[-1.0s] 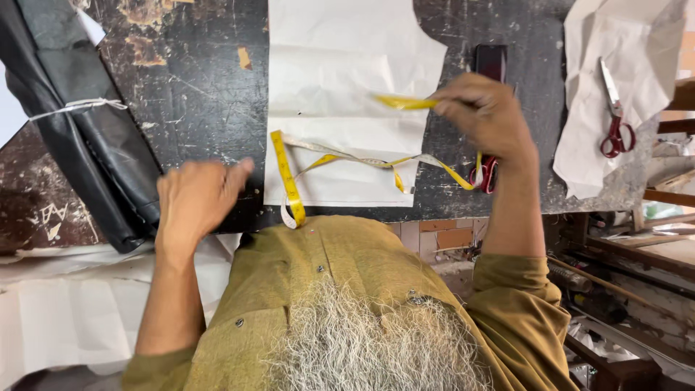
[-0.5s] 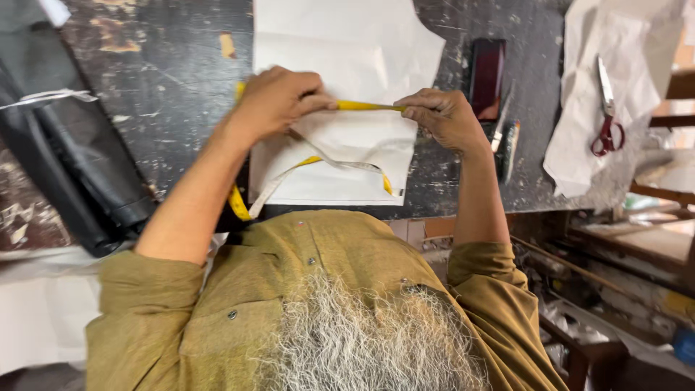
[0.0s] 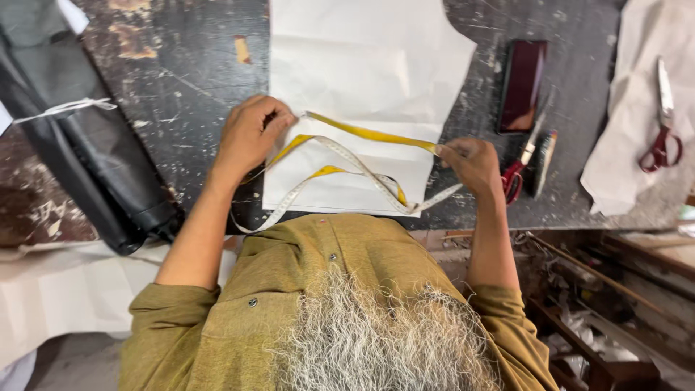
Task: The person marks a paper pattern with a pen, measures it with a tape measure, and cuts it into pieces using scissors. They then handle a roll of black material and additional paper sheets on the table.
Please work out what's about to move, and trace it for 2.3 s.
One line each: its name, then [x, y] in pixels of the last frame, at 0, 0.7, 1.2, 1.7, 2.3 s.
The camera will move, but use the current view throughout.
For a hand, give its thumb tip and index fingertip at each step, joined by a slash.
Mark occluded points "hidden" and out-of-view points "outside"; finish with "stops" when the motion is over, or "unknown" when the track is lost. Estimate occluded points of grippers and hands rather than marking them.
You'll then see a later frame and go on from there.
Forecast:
yellow and white tape measure: [347, 157] [343, 155] [354, 160] stops
left hand: [289, 119]/[287, 117] [314, 124]/[313, 119] [297, 122]/[273, 126] [299, 127]/[303, 117] [304, 151]/[302, 118]

